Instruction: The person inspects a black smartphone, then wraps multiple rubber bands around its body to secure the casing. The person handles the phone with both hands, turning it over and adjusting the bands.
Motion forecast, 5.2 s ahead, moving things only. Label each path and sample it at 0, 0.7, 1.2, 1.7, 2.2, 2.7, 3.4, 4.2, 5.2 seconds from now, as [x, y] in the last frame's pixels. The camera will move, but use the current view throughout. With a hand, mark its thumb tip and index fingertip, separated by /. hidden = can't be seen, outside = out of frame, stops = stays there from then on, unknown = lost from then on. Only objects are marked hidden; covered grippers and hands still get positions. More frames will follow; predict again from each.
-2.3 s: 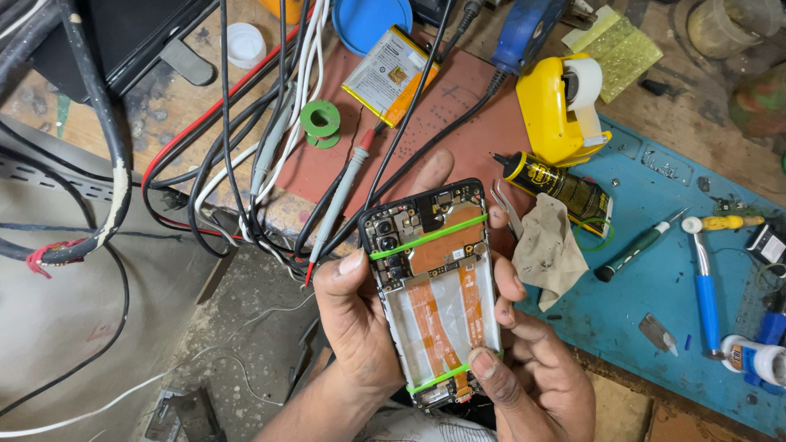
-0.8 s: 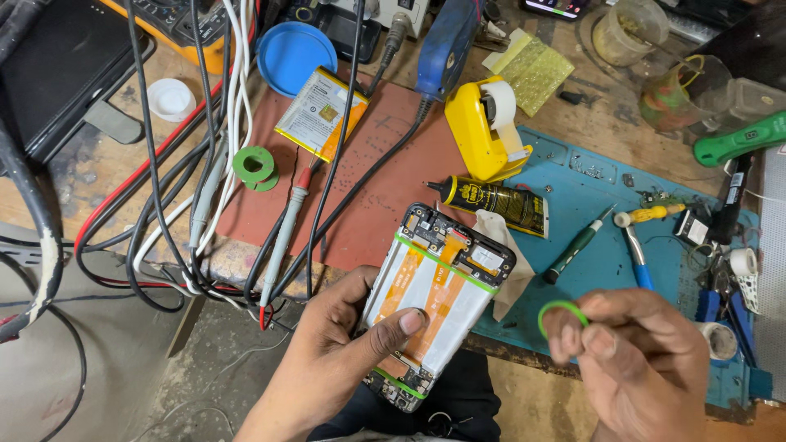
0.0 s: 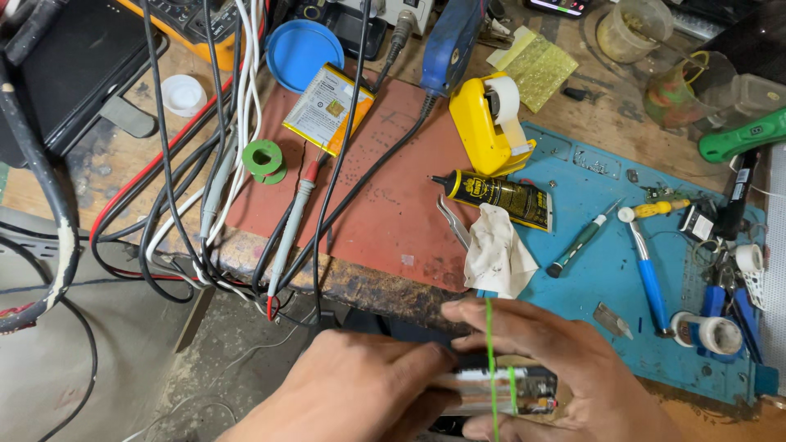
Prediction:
black smartphone with open back: [491, 389] [370, 271] [416, 269] [462, 268] [513, 341] [468, 293] [468, 298] [466, 284] [445, 279]
green rubber band: [491, 362] [490, 289] [516, 359] [521, 280] [509, 339] [469, 289] [471, 283] [461, 271] [442, 266]
left hand: [436, 408]/[432, 377] [360, 301]/[353, 269] outside/[504, 425] [439, 295]/[434, 278] [468, 364]/[461, 331] [462, 310]/[453, 293] [458, 305]/[432, 268] [433, 298]/[409, 259] [418, 288]/[405, 239]
right hand: [482, 435]/[470, 304] outside [546, 390]/[509, 329] [775, 344]/[717, 257] [533, 369]/[501, 291] [610, 287]/[660, 233] [521, 319]/[605, 308] [504, 319]/[570, 294] [723, 70]/[740, 68]

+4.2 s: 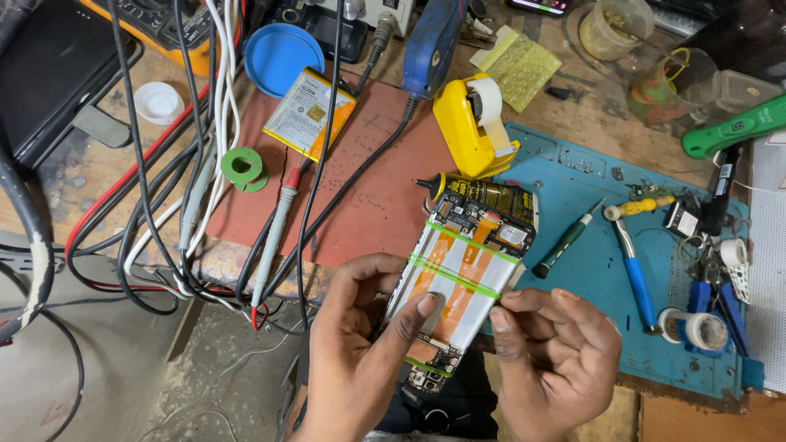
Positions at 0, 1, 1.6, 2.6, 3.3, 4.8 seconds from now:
black smartphone with open back: [459, 290] [439, 286] [450, 293] [453, 307] [449, 304] [483, 370]
green rubber band: [454, 277] [436, 273] [447, 279] [450, 294] [446, 296] [456, 378]
yellow rubber band: hidden hidden hidden [604, 301] hidden [485, 352]
left hand: [427, 306]/[402, 268] [411, 296]/[398, 248] [420, 304]/[414, 264] [433, 319]/[401, 262] [429, 313]/[396, 267] [443, 389]/[461, 351]
right hand: [500, 323]/[563, 295] [704, 64]/[721, 62] [666, 62]/[722, 51] [640, 316]/[632, 295] [493, 345]/[503, 322] [490, 404]/[479, 302]

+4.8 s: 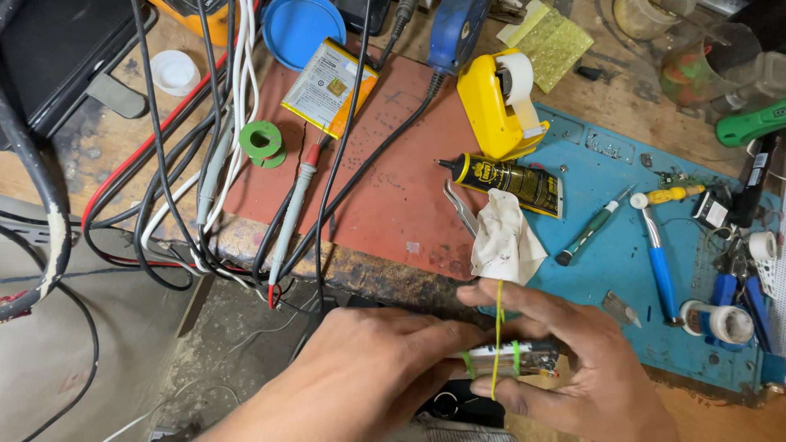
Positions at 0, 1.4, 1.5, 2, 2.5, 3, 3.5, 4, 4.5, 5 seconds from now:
black smartphone with open back: [497, 359] [478, 333] [441, 299] [488, 306] [466, 308] [464, 303] [465, 302] [460, 277] [504, 337] [464, 294]
green rubber band: [469, 365] [452, 351] [433, 311] [469, 314] [459, 308] [460, 296] [459, 296] [454, 271] [475, 359] [440, 330]
yellow rubber band: [497, 340] [506, 352] [526, 314] [579, 348] [474, 297] [473, 283] [469, 282] [459, 254] [456, 366] [437, 343]
left hand: [455, 375]/[476, 338] [436, 350]/[432, 292] [414, 315]/[413, 266] [457, 321]/[461, 272] [441, 322]/[438, 267] [446, 307]/[426, 258] [446, 302]/[419, 259] [441, 293]/[408, 224] [333, 265]/[471, 279] [436, 301]/[445, 286]
right hand: [499, 392]/[495, 289] [697, 359]/[596, 325] outside/[695, 325] [621, 365]/[578, 214] [574, 302]/[582, 287] [512, 323]/[534, 311] [509, 318]/[530, 305] [489, 363]/[521, 283] [561, 315]/[612, 234] outside

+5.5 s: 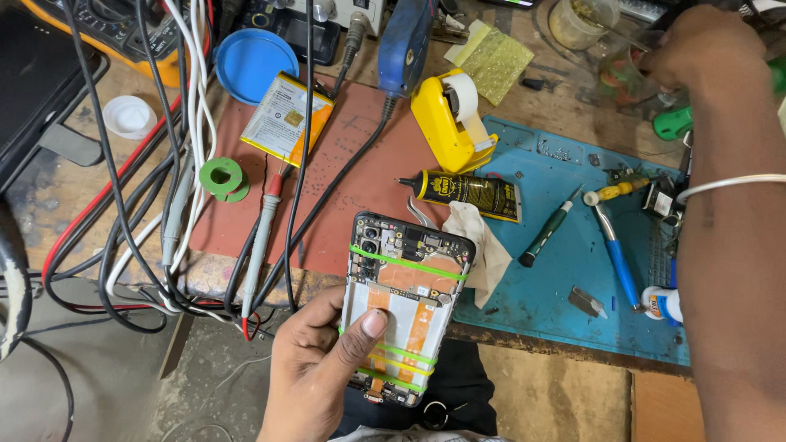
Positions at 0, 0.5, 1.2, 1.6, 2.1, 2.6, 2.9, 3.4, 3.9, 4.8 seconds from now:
black smartphone with open back: [403, 307] [399, 308] [399, 308] [395, 310] [392, 310] [388, 309] [387, 309] [378, 293] [171, 285] [377, 306]
green rubber band: [395, 350] [392, 350] [394, 350] [390, 351] [388, 352] [384, 350] [384, 350] [379, 338] [234, 343] [379, 352]
yellow rubber band: [393, 363] [390, 362] [392, 363] [389, 365] [385, 364] [382, 364] [381, 364] [376, 352] [239, 358] [380, 368]
red rubber band: hidden hidden hidden hidden hidden hidden hidden hidden [693, 268] [538, 341]
left hand: [372, 320]/[379, 296] [367, 319]/[376, 294] [371, 319]/[380, 295] [367, 321]/[377, 296] [364, 321]/[374, 298] [362, 321]/[370, 295] [361, 321]/[370, 296] [351, 309]/[361, 291] [175, 315]/[183, 275] [362, 327]/[365, 305]
right hand: [654, 75]/[675, 52] [653, 51]/[660, 55] [640, 67]/[657, 57] [640, 69]/[650, 45] [671, 45]/[663, 39] [658, 45]/[653, 41] [640, 66]/[657, 49] [665, 97]/[668, 91] [714, 311]/[703, 296] [554, 362]/[528, 304]

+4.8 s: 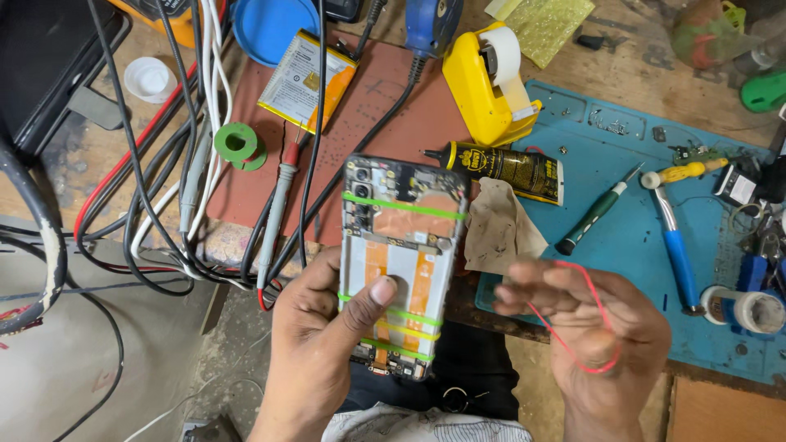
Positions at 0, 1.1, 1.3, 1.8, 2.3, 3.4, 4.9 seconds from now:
black smartphone with open back: [399, 266] [456, 365] [284, 263] [477, 352] [350, 260] [476, 267] [454, 276]
green rubber band: [399, 313] [335, 324] [322, 326] [351, 322] [382, 318] [458, 316] [439, 314]
yellow rubber band: [399, 329] [337, 337] [325, 339] [353, 336] [383, 334] [454, 332] [433, 329]
red rubber band: [575, 317] [417, 377] [501, 316] [537, 362] [523, 312] [469, 266] [445, 278]
left hand: [382, 286]/[387, 265] [400, 381]/[394, 348] [302, 295]/[307, 261] [426, 374]/[425, 350] [353, 278]/[359, 248] [458, 297]/[421, 231] [442, 294]/[391, 255]
right hand: [591, 342]/[568, 276] [529, 398]/[486, 344] [663, 362]/[645, 269] [617, 350]/[569, 275] [773, 355]/[709, 301] [554, 335]/[635, 279] [484, 339]/[590, 289]

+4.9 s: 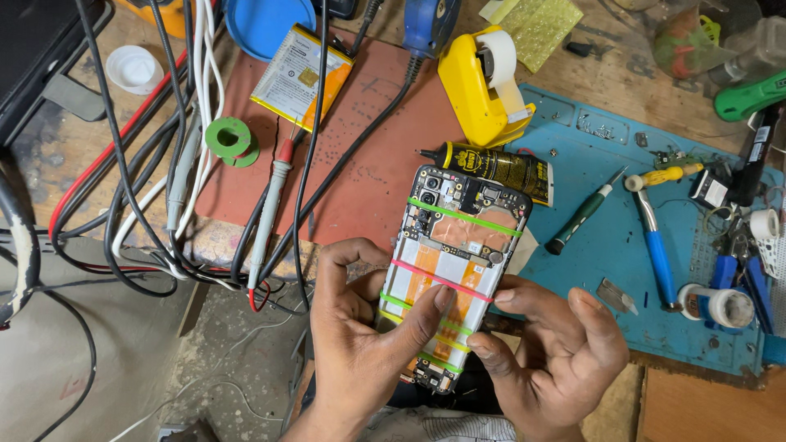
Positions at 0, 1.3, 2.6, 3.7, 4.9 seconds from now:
black smartphone with open back: [451, 279] [446, 276] [427, 267] [423, 258] [389, 229]
green rubber band: [436, 318] [426, 318] [412, 306] [417, 297] [403, 272]
yellow rubber band: [430, 333] [423, 336] [410, 322] [413, 312] [406, 289]
red rubber band: [442, 281] [438, 282] [423, 276] [422, 267] [396, 239]
left hand: [439, 297]/[387, 257] [382, 252]/[404, 251] [362, 252]/[381, 251] [370, 260]/[387, 235] [317, 230]/[424, 201]
right hand: [478, 343]/[585, 293] [470, 359]/[598, 316] [463, 332]/[578, 289] [483, 322]/[566, 276] [473, 345]/[499, 311]

